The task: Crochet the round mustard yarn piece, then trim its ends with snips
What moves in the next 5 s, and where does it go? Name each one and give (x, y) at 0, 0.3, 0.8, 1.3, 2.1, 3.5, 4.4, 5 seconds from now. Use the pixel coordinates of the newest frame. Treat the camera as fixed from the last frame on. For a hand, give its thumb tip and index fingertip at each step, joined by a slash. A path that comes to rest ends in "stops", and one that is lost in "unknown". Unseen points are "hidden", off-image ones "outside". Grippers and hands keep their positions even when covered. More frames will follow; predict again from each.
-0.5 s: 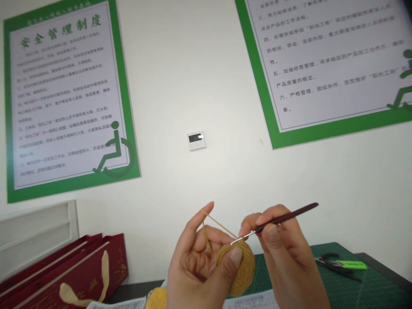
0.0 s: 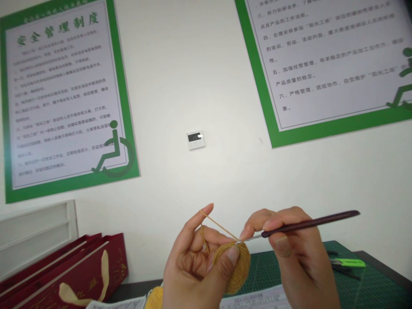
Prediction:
round mustard crochet piece: (232, 268) (232, 265) (236, 273) (236, 266) (236, 276) (231, 268) (234, 269) (232, 260)
crochet hook with dark red handle: (297, 227) (254, 256) (288, 257) (305, 274) (246, 251) (290, 226) (282, 269) (321, 248)
left hand: (238, 243)/(210, 207) (239, 242)/(209, 208) (239, 248)/(206, 202) (239, 240)/(194, 198) (243, 255)/(214, 205) (237, 245)/(212, 208) (236, 244)/(210, 206) (236, 238)/(189, 199)
right hand: (275, 231)/(267, 232) (255, 261)/(250, 272) (254, 253)/(253, 249) (256, 252)/(253, 250) (247, 254)/(243, 260) (271, 230)/(263, 233) (248, 255)/(246, 259) (274, 235)/(268, 237)

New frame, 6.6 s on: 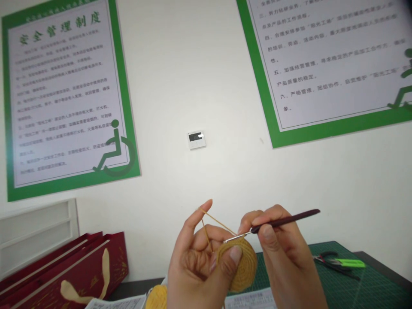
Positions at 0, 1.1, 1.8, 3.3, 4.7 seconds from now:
crochet hook with dark red handle: (273, 224) (315, 235) (320, 263) (248, 250) (284, 241)
left hand: (241, 242)/(209, 203) (237, 240)/(205, 204) (239, 241)/(200, 200) (243, 249)/(209, 203) unknown
right hand: (264, 225)/(257, 229) (277, 236)/(270, 236) (271, 252)/(265, 246) (248, 252)/(247, 261) (245, 238)/(223, 228)

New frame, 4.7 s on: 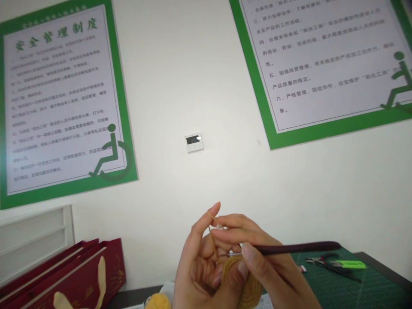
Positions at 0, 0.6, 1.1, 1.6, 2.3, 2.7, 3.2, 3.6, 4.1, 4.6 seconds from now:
round mustard crochet piece: hidden (241, 278) (242, 279) (242, 274) (239, 274) (235, 270) (234, 274) (233, 270) (232, 280) (236, 289)
crochet hook with dark red handle: (283, 249) (269, 237) (261, 238) (275, 226) (297, 227) (301, 276) (268, 265) (295, 283) (247, 241) (269, 275)
right hand: (244, 246)/(221, 236) (244, 234)/(240, 201) (246, 236)/(244, 246) (269, 226)/(260, 232) (277, 234)/(268, 235) (260, 265)/(251, 259) (241, 259)/(245, 260) (247, 255)/(245, 255) (242, 232)/(247, 250) (245, 268)/(246, 268)

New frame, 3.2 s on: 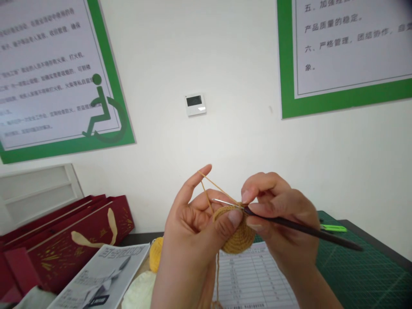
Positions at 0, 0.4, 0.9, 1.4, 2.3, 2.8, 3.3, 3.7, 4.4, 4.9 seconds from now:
round mustard crochet piece: (235, 230) (235, 226) (235, 237) (236, 245) (215, 244) (208, 244) (208, 244) (230, 241) (229, 230) (234, 239)
crochet hook with dark red handle: (286, 223) (327, 246) (256, 196) (291, 235) (262, 201) (282, 200) (307, 267) (358, 278) (357, 235) (283, 198)
left hand: (244, 207)/(208, 168) (242, 204)/(195, 160) (243, 218)/(204, 162) (244, 228)/(224, 177) (228, 227)/(205, 177) (221, 224)/(202, 180) (222, 222)/(201, 182) (235, 218)/(201, 167) (236, 204)/(189, 158) (242, 210)/(200, 160)
right hand: (246, 215)/(254, 217) (254, 212)/(254, 211) (251, 186)/(253, 207) (253, 225)/(256, 226) (249, 200)/(244, 206) (259, 201)/(254, 205) (239, 238)/(232, 242) (259, 229)/(257, 234) (272, 211)/(269, 211) (255, 195)/(259, 205)

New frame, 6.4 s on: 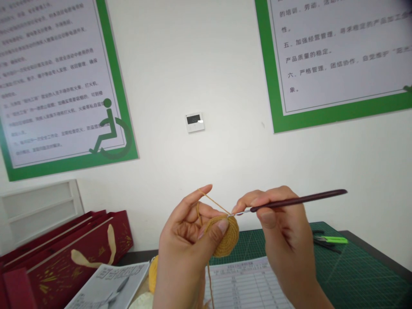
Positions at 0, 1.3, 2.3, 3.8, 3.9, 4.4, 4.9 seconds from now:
round mustard crochet piece: (223, 236) (222, 238) (227, 247) (225, 241) (225, 239) (226, 239) (229, 245)
crochet hook with dark red handle: (288, 202) (283, 202) (254, 204) (269, 241) (256, 258) (258, 197) (277, 254)
left hand: (230, 217)/(209, 188) (229, 214)/(201, 181) (235, 228)/(219, 188) (234, 219)/(213, 186) (235, 217)/(212, 184) (231, 216)/(207, 183) (235, 226)/(219, 188)
right hand: (261, 207)/(256, 209) (265, 200)/(258, 212) (255, 193)/(251, 220) (238, 225)/(238, 230) (238, 225)/(233, 235) (253, 192)/(252, 213) (242, 226)/(240, 233)

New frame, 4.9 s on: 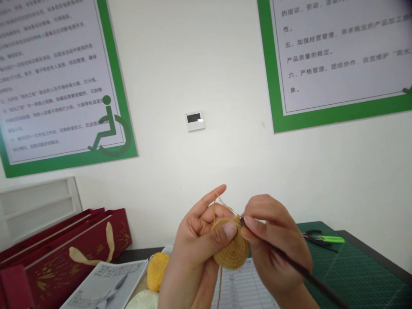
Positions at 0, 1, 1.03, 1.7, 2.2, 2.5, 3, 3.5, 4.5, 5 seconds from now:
round mustard crochet piece: (230, 244) (226, 234) (226, 234) (225, 235) (224, 233) (230, 239) (223, 232) (230, 239) (229, 241) (226, 235)
crochet hook with dark red handle: (280, 253) (273, 196) (274, 196) (293, 202) (319, 260) (317, 259) (265, 252) (248, 204) (253, 202) (279, 196)
left hand: (237, 225)/(221, 187) (232, 217)/(215, 188) (232, 216)/(215, 189) (234, 217)/(216, 190) (234, 217)/(216, 190) (237, 217)/(215, 186) (233, 211)/(202, 180) (236, 217)/(207, 178) (237, 220)/(220, 188) (233, 215)/(215, 188)
right hand: (244, 225)/(243, 231) (265, 196)/(257, 202) (265, 197)/(258, 202) (268, 205)/(262, 207) (250, 229)/(247, 230) (246, 231)/(244, 228) (241, 225)/(236, 226) (246, 195)/(247, 214) (250, 196)/(245, 209) (266, 199)/(260, 202)

